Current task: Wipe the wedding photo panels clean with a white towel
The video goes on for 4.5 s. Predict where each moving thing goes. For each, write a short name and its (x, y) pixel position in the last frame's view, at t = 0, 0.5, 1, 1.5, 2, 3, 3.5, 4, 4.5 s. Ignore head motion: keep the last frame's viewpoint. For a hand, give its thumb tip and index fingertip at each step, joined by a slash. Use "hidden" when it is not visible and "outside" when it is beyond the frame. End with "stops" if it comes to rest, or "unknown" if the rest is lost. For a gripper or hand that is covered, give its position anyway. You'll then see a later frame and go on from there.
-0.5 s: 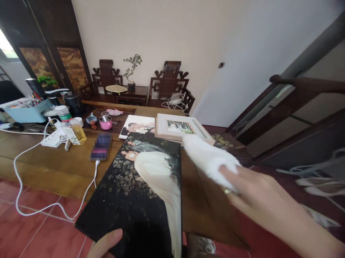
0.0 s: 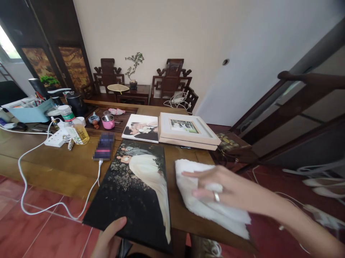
black wedding photo panel: (135, 183) (134, 177) (135, 162) (141, 139) (143, 136) (138, 136) (144, 137) (149, 134) (149, 134)
white wedding photo panel: (141, 128) (141, 127) (138, 121) (140, 119) (139, 122) (141, 123) stops
left hand: (128, 217)/(129, 200) (128, 206)/(129, 206) (124, 188)/(124, 180) (133, 159)/(126, 159) (136, 145)/(131, 146) (141, 138)/(141, 139) (143, 131)/(142, 135) (141, 131)/(140, 135) (157, 129)/(155, 134)
right hand: (194, 191)/(200, 202) (147, 140)/(145, 131) (146, 128)/(143, 125) (154, 124)/(146, 122) (146, 130)/(141, 126) (151, 138)/(143, 134) (151, 136)/(144, 132) unknown

